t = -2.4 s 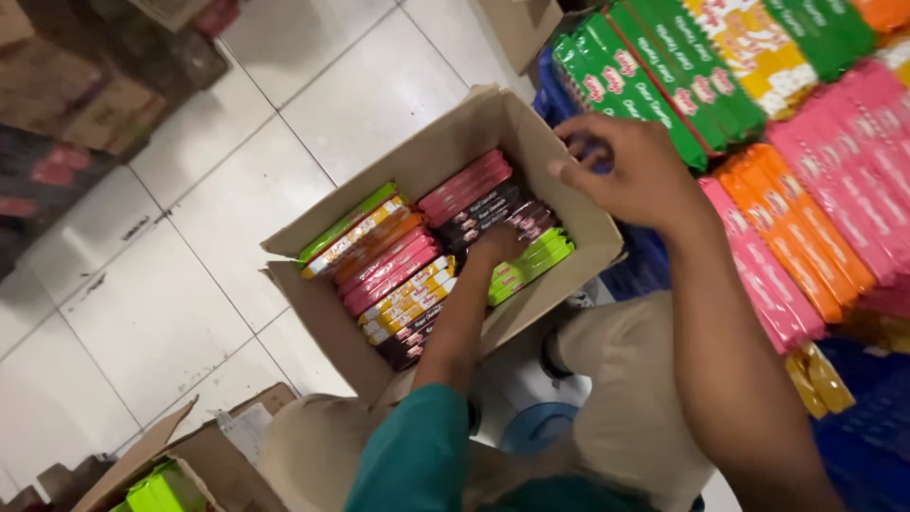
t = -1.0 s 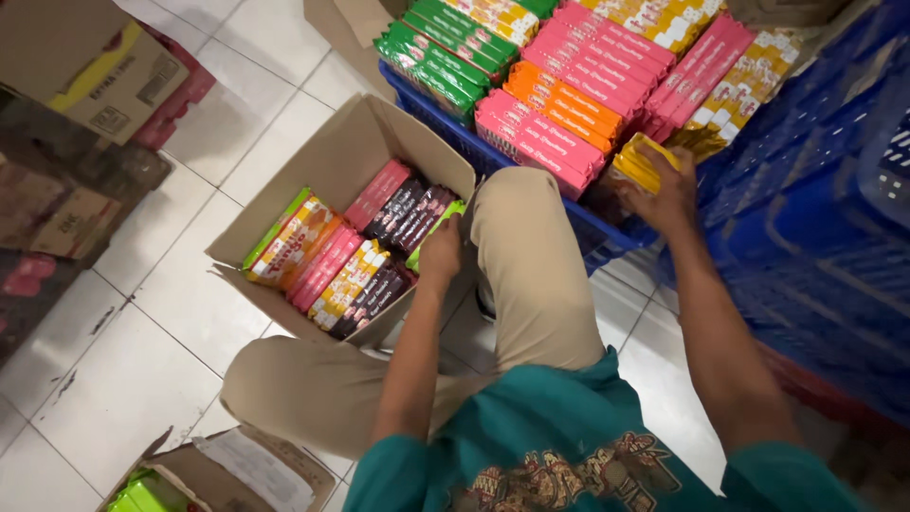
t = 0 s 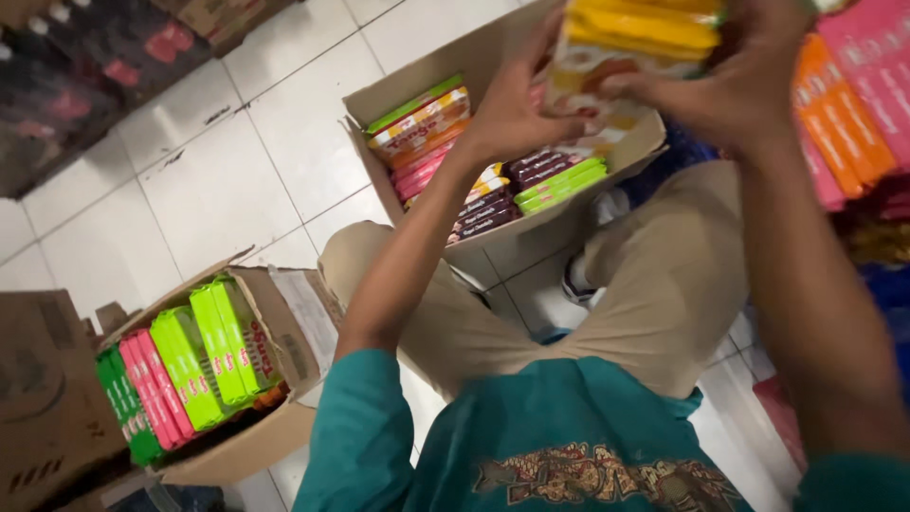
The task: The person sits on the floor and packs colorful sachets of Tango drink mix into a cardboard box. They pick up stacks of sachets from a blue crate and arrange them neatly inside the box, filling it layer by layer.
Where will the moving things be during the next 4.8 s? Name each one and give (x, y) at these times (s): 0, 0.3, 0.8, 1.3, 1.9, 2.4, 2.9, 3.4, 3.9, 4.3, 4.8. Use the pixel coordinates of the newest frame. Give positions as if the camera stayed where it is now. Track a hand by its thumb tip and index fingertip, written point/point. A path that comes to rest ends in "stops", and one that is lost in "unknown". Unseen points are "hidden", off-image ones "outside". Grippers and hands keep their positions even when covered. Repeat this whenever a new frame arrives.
yellow and white sachet stack: (626, 68) (545, 80) (566, 153) (578, 176) (562, 179) stops
pink sachet stack: (820, 174) (820, 174) (820, 174) (820, 174) (820, 174) (820, 174) (760, 146) (768, 139) (810, 119) (753, 24) (559, 55)
left hand: (595, 122)/(574, 6) (530, 137)/(509, 79) (569, 183)/(553, 142) (584, 192)/(578, 160) (615, 174)/(613, 178) (580, 213)/(601, 184) (575, 212)/(599, 182) (572, 209)/(596, 185) (580, 212)/(592, 191) (628, 143)/(612, 55) (548, 107)/(524, 71)
right hand: (607, 81)/(643, 17) (578, 41)/outside (633, 15)/outside (603, 21)/outside (621, 30)/(626, 9) (749, 127)/(773, 95) (737, 205)/(829, 178) (757, 193)/(853, 164) (824, 134)/outside (733, 67)/outside (607, 1)/outside

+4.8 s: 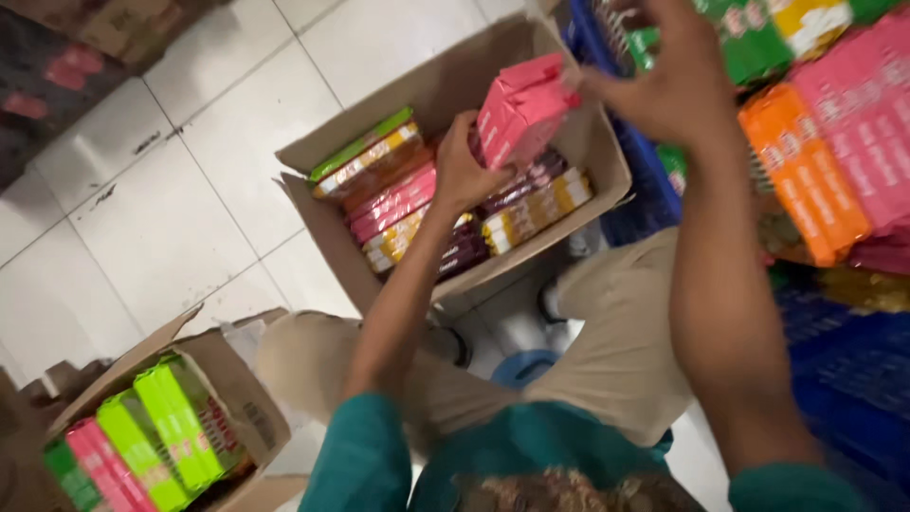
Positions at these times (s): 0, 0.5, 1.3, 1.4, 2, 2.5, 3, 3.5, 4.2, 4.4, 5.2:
pink sachet stack: (523, 111) (533, 172) (515, 176) stops
orange sachet stack: (803, 171) (803, 171) (803, 171) (803, 171) (782, 158) (763, 164) (730, 173) (515, 125) (511, 131) (511, 135) (500, 145)
left hand: (515, 162)/(486, 120) (539, 197)/(515, 168) (530, 217)/(535, 182) (561, 209)/(550, 192) (553, 249)/(568, 218) (545, 257)/(568, 221) (535, 210)/(519, 150) (501, 164)/(484, 96) (514, 162)/(488, 127) (509, 169)/(499, 132) (561, 247)/(567, 220)
right hand: (574, 73)/(611, 8) (554, 93)/(569, 38) (585, 100)/(595, 55) (621, 88)/(636, 42) (725, 204)/(787, 154) (727, 208)/(773, 146) (734, 229)/(794, 105) (532, 157)/(523, 32) (549, 109)/(542, 61) (545, 109)/(538, 64) (616, 99)/(631, 55)

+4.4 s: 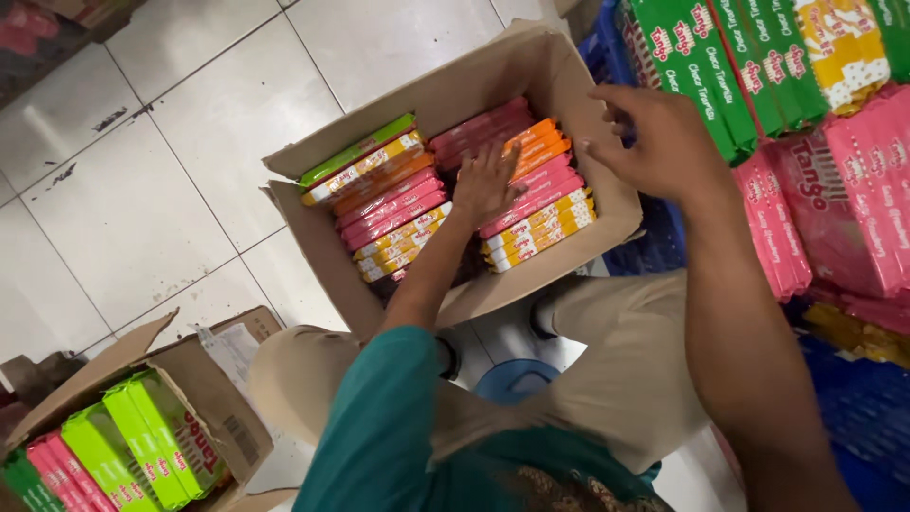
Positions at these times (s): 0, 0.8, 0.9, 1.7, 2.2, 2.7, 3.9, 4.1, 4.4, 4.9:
green sachet stack: (690, 74) (690, 74) (690, 74) (691, 57) (711, 94) (596, 235) (499, 120) (503, 123) (490, 136) (490, 136)
green sachet stack: (771, 61) (771, 61) (771, 61) (771, 61) (771, 61) (771, 61) (771, 61) (771, 61) (771, 61) (765, 21)
left hand: (525, 183)/(517, 142) (578, 273)/(586, 244) (576, 269)/(586, 246) (571, 314)/(563, 277) (569, 290)/(556, 252) (567, 241)/(575, 127) (498, 152)/(488, 106) (493, 158)/(487, 118) (503, 202)/(500, 177) (534, 275)/(543, 258)
right hand: (592, 146)/(588, 94) (677, 149)/(698, 100) (702, 148)/(735, 101) (661, 124)/(739, 76) (695, 139)/(781, 46) (600, 244)/(592, 125) (636, 101)/(647, 62) (641, 103)/(652, 63) (694, 86)/(715, 43) (723, 103)/(796, 52)

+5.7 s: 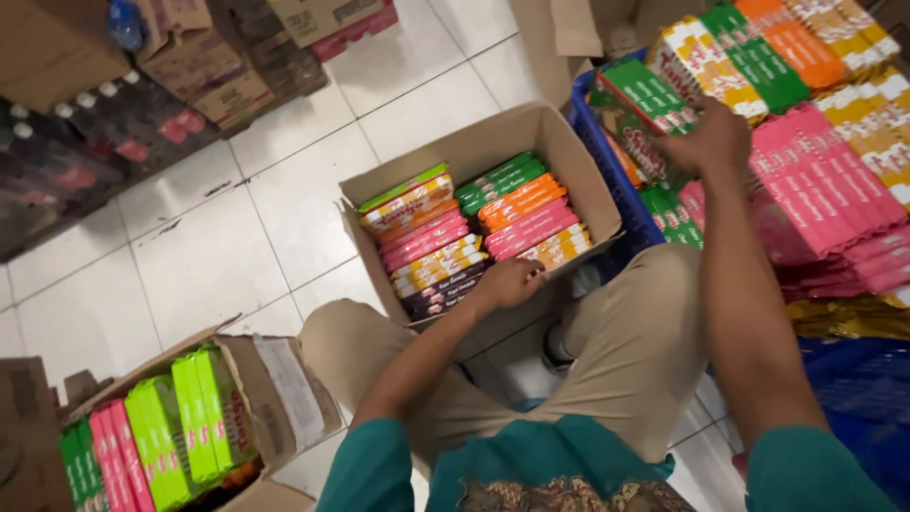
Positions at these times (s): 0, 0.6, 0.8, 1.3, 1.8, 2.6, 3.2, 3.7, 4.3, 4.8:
green sachet stack: (644, 111) (499, 197) (488, 198) (429, 212) (419, 205) (425, 207) (413, 208) stops
yellow and white sachet stack: (708, 71) (708, 71) (708, 71) (708, 71) (708, 71) (708, 71) (685, 51) (686, 54) (494, 176) (465, 209)
left hand: (544, 276)/(543, 272) (490, 234)/(491, 169) (479, 233)/(479, 179) (423, 237)/(416, 198) (416, 229)/(411, 193) (421, 240)/(413, 214) (427, 222)/(422, 189) (428, 212)/(420, 182) (464, 215)/(438, 156) (470, 249)/(455, 209)
right hand: (647, 142)/(692, 103) (522, 221)/(505, 172) (502, 225)/(488, 167) (584, 167)/(587, 136) (599, 161)/(610, 138) (651, 143)/(665, 118) (679, 103)/(723, 70) (673, 94)/(722, 71) (550, 196)/(528, 153) (515, 226)/(499, 156)

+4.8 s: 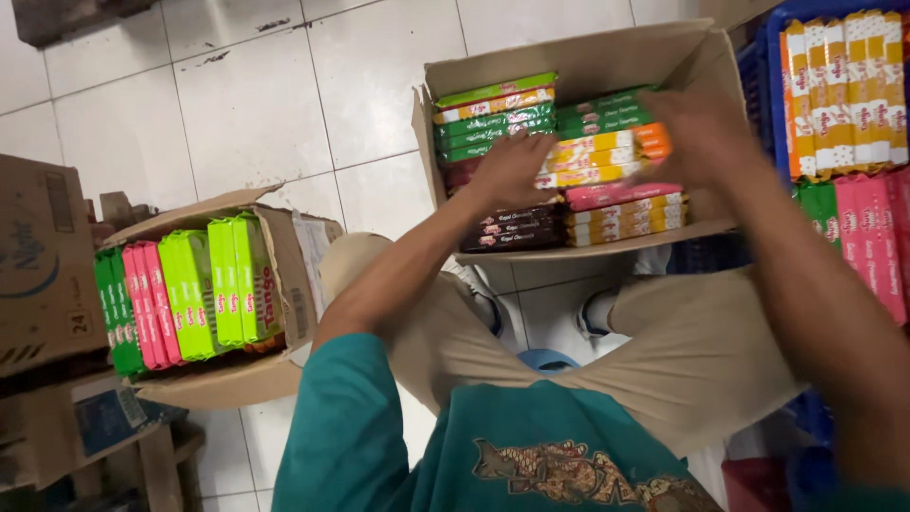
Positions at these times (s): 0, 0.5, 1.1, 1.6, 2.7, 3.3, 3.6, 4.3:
yellow and white sachet stack: (586, 159) (517, 162) stops
pink sachet stack: hidden hidden hidden hidden outside outside outside (592, 193)
left hand: (557, 197)/(555, 143) (509, 188)/(498, 155) (495, 187)/(506, 143) (510, 185)/(505, 136) (539, 214)/(560, 175) (544, 203)/(559, 165) (552, 175)/(561, 138) (585, 221)/(591, 167)
right hand: (627, 190)/(638, 93) (724, 133)/(761, 67) (741, 127)/(765, 69) (738, 129)/(758, 81) (906, 265)/outside outside outside (606, 225)/(587, 112)

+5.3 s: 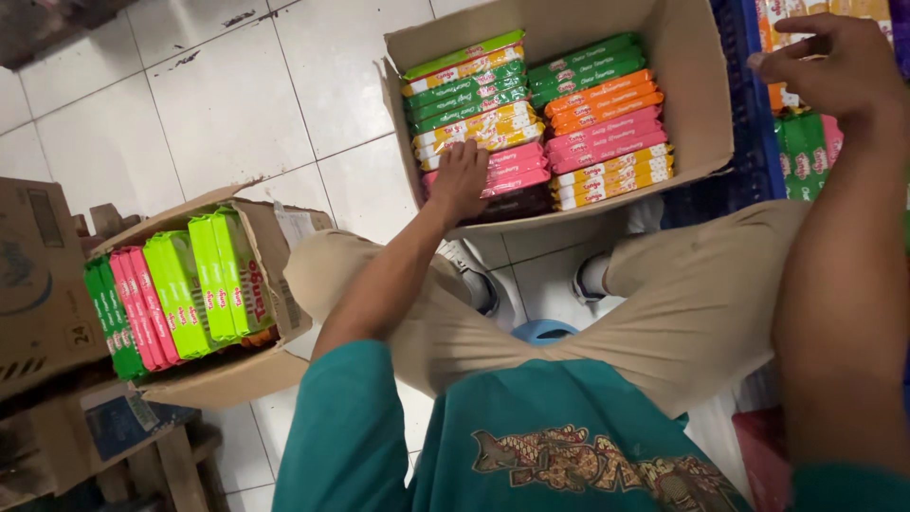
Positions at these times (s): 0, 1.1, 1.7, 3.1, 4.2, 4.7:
pink sachet stack: (498, 171) (512, 161) (526, 157) (482, 173) stops
yellow and white sachet stack: outside outside outside outside (596, 178) (533, 199)
left hand: (484, 199)/(483, 156) (498, 196)/(500, 137) (536, 186)/(539, 153) (581, 225)/(588, 201) (561, 217)/(559, 163) (503, 226)/(508, 185)
right hand: (754, 64)/(775, 31) (792, 109)/(810, 74) outside outside (656, 87)/(670, 31) (641, 100)/(647, 76)

